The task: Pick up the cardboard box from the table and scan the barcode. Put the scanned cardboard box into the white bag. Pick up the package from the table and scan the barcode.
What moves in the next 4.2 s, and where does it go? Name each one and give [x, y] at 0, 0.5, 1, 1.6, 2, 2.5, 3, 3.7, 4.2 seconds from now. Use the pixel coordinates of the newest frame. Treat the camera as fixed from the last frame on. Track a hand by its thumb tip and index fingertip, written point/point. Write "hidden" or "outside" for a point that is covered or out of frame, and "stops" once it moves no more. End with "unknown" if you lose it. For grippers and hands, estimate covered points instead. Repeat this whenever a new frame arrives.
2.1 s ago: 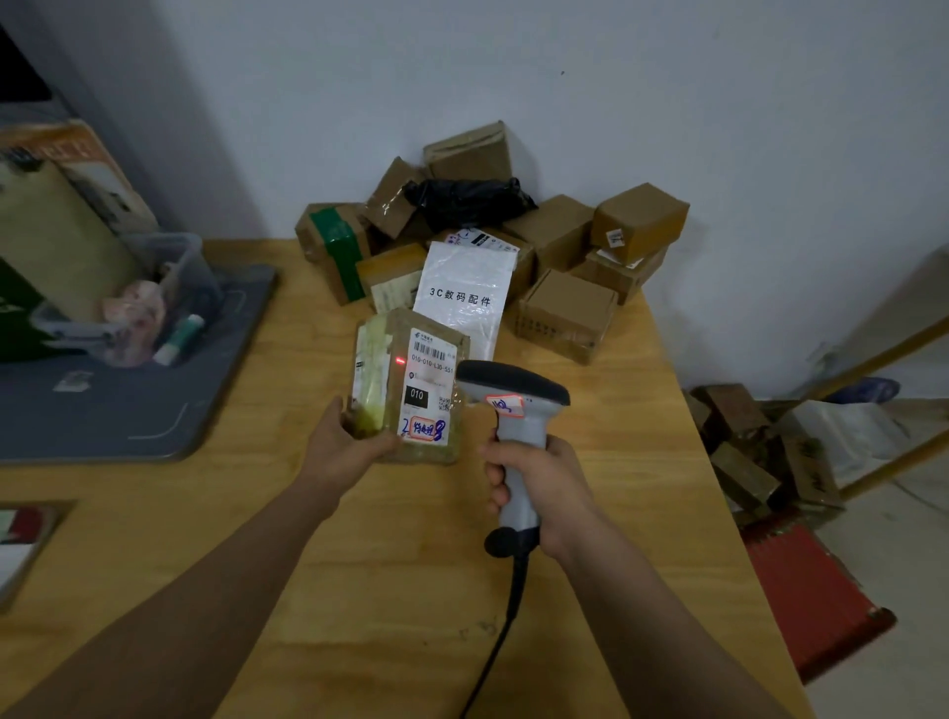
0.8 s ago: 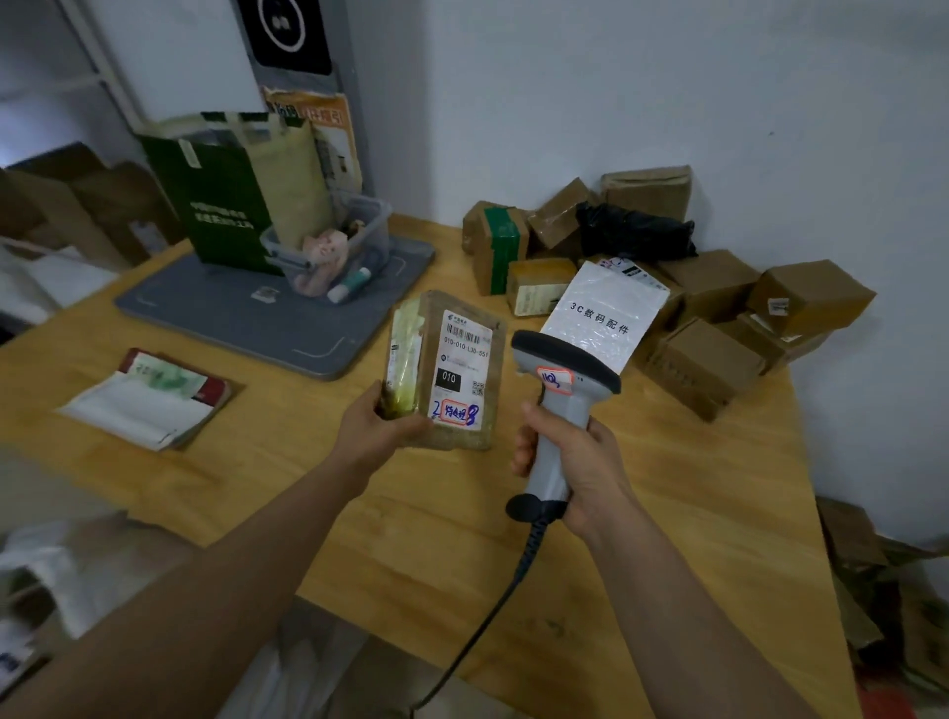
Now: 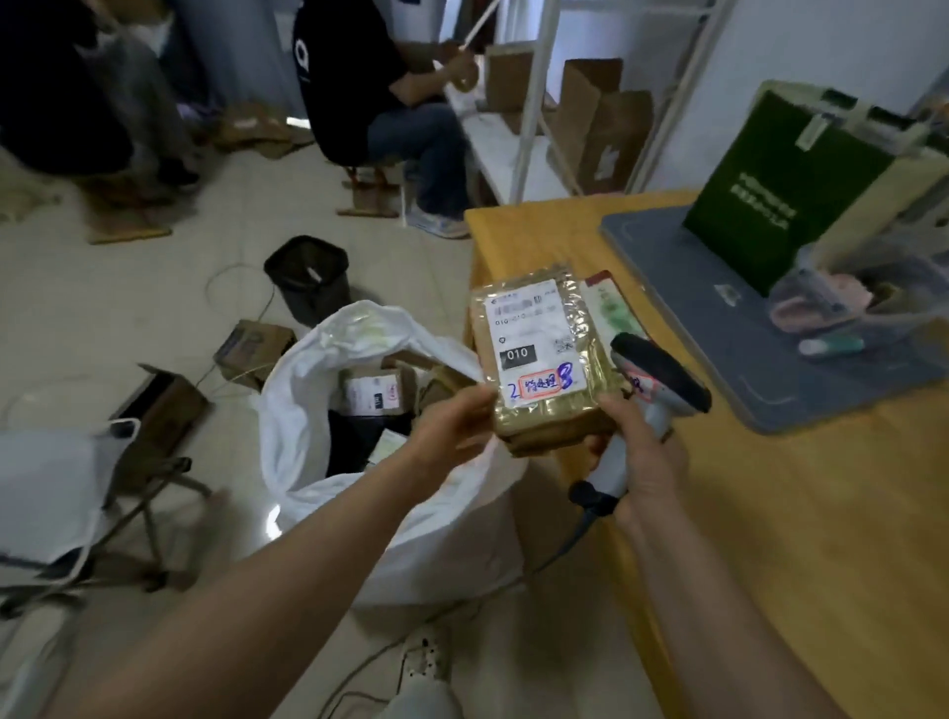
gray barcode scanner: [644, 415] [426, 337] [404, 405] [458, 392] [479, 403] [815, 493] outside outside outside
flat taped cardboard box: [541, 357] [385, 368] [362, 397] stops
large white woven bag: [389, 445] [393, 436] [408, 430] [413, 445] [422, 424] stops
left hand: [496, 393]/[505, 405] [294, 442]/[270, 457] [286, 435]/[287, 441] [281, 460]/[270, 456] [377, 418]/[347, 374] [686, 435]/[704, 377] outside outside [930, 569]/[943, 555]
right hand: [596, 402]/[608, 410] [390, 341]/[409, 341] [390, 418]/[399, 416] [445, 406]/[467, 397] [456, 408]/[466, 418] [768, 473]/[768, 488] outside outside outside

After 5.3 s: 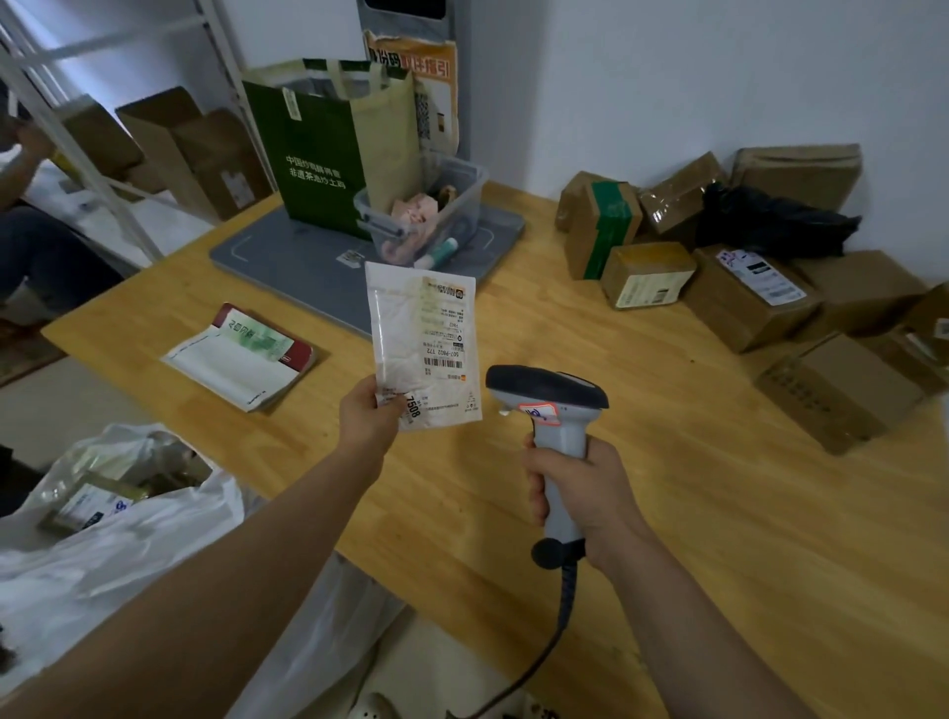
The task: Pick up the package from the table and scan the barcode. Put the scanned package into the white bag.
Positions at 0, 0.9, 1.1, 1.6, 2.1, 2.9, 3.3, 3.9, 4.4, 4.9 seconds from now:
gray barcode scanner: [558, 437] [196, 501] [195, 509] [166, 522] [134, 540] [190, 616] [257, 593] [100, 630] [123, 576] [134, 517]
white plastic mailer package: [424, 345] outside outside outside stops
large white woven bag: [163, 563] [163, 563] [163, 563] [142, 542] [118, 567] outside outside outside outside outside
left hand: [402, 404]/[399, 383] outside outside [9, 568]/outside outside outside outside outside outside outside
right hand: [519, 460]/[522, 459] [168, 535]/[171, 534] [165, 542]/[180, 541] [150, 558]/[151, 554] [115, 574]/[135, 548] [188, 659]/[207, 626] [265, 633]/[257, 622] [92, 682]/[78, 668] [78, 639]/[111, 583] [89, 581]/[122, 529]

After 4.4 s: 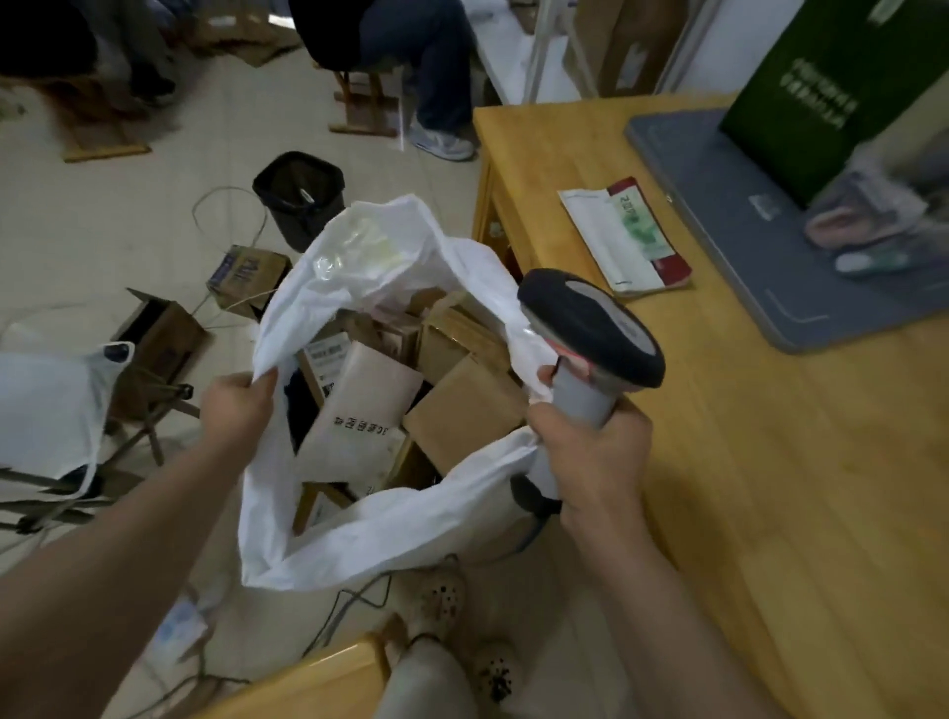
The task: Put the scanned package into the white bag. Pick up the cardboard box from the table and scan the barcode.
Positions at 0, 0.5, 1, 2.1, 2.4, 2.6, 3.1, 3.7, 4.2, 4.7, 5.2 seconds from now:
gray barcode scanner: [581, 378] [599, 334] [600, 411] outside outside outside outside outside outside outside outside
small yellow-taped cardboard box: hidden hidden hidden outside outside outside outside outside [942, 407] [853, 354] [804, 335]
large white woven bag: [403, 408] [411, 400] [437, 425] [446, 424] stops
left hand: [270, 368]/[272, 398] [280, 355]/[284, 376] [312, 396]/[315, 404] [806, 378]/[812, 299] outside outside outside outside outside/[869, 396] [872, 399]/[797, 354] [812, 373]/[762, 342]
right hand: [527, 399]/[560, 374] [540, 358]/[569, 333] [556, 432]/[576, 423] [930, 477]/[911, 488] outside outside outside outside outside outside [940, 590]/[948, 586]

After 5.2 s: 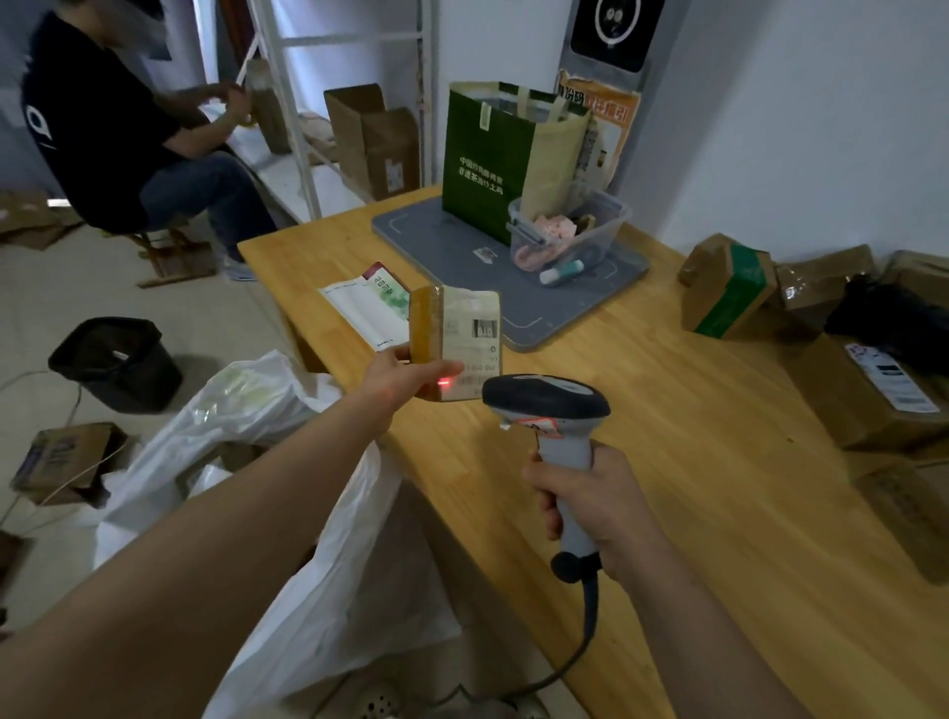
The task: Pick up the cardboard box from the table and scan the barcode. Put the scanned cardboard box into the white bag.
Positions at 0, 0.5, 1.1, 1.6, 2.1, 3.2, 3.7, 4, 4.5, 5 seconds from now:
gray barcode scanner: [560, 452] [401, 409] [269, 430] [248, 480] [468, 449] outside outside [865, 636] [870, 654] [860, 672]
small yellow-taped cardboard box: [455, 342] [301, 401] [211, 452] hidden hidden hidden hidden hidden hidden hidden
brown cardboard box with white label: [912, 511] hidden hidden hidden hidden [948, 527] [775, 521] [738, 542] [737, 560] [680, 550]
large white woven bag: [267, 526] [267, 526] [291, 496] [283, 503] [287, 523] stops
left hand: [459, 366]/[437, 356] [287, 429]/[304, 425] [130, 609]/[110, 632] [74, 598]/[65, 618] [393, 431]/[354, 385] outside [782, 592]/[866, 504] [764, 614]/[754, 543] [711, 510]/[841, 500] [746, 582]/[710, 553]
right hand: [523, 474]/[528, 470] [349, 415]/[377, 413] [206, 463]/[260, 442] [213, 523]/[237, 509] [434, 437]/[436, 446] outside [931, 633]/[934, 636] [828, 603]/[842, 609] [833, 616]/[847, 625] [828, 634]/[829, 639]

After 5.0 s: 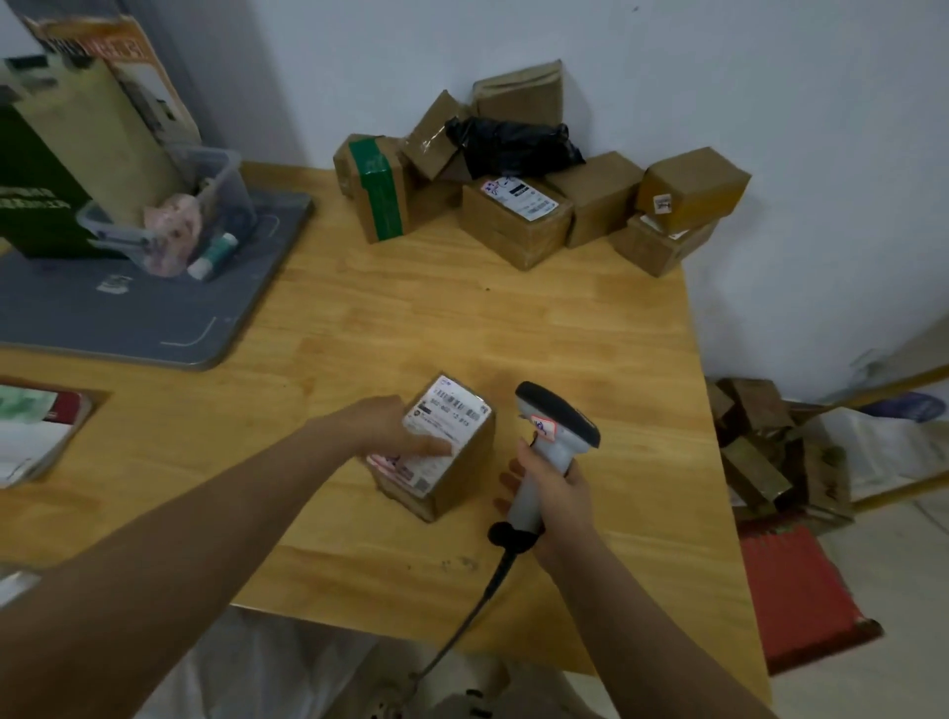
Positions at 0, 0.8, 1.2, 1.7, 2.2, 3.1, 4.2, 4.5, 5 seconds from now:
gray barcode scanner: [546, 455] [389, 412] [261, 445] [211, 453] [200, 453] outside outside outside [433, 296]
brown cardboard box with white label: [432, 446] [266, 407] [100, 444] [60, 463] [46, 469] outside outside outside hidden
large white woven bag: [252, 667] [252, 667] [252, 667] [252, 667] [252, 667] [252, 667] outside outside outside
left hand: [453, 449]/[427, 442] [286, 439]/[216, 402] [154, 465]/[72, 436] [120, 478]/[27, 457] [113, 482]/[25, 465] outside outside outside [339, 330]/[311, 289]
right hand: [514, 445]/[523, 446] [345, 418]/[360, 411] [215, 483]/[233, 483] [161, 496]/[179, 499] [147, 496]/[169, 497] outside outside outside [402, 277]/[398, 289]

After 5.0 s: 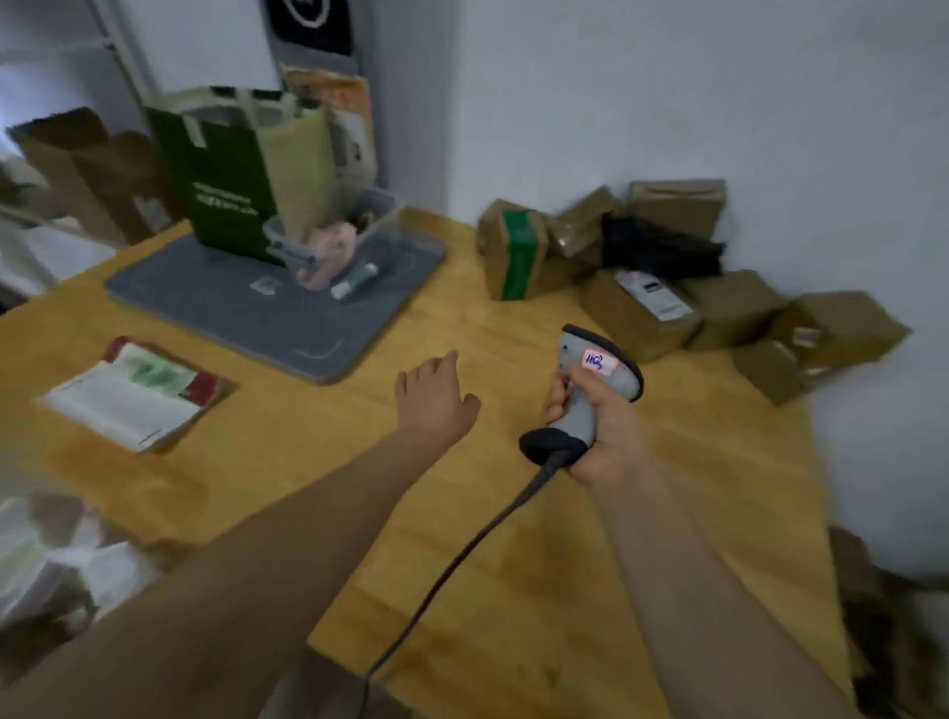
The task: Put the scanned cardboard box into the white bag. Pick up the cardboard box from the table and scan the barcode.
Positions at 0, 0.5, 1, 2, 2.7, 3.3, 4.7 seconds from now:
gray barcode scanner: [587, 393] [757, 384] [748, 340] [665, 466] [554, 477] [363, 487] [158, 478]
cardboard box with handwritten label: [641, 311] [641, 311] [638, 303] [572, 458] [471, 474] [238, 462] [25, 511]
left hand: [469, 394]/[449, 348] [655, 353]/[661, 321] [660, 336]/[693, 297] [550, 441]/[615, 397] [444, 485]/[424, 493] [224, 527]/[195, 509] outside
right hand: [559, 366]/[554, 378] [719, 366]/[718, 371] [722, 326]/[719, 334] [636, 460]/[641, 466] [517, 480]/[518, 486] [311, 518]/[326, 515] [68, 541]/[130, 494]

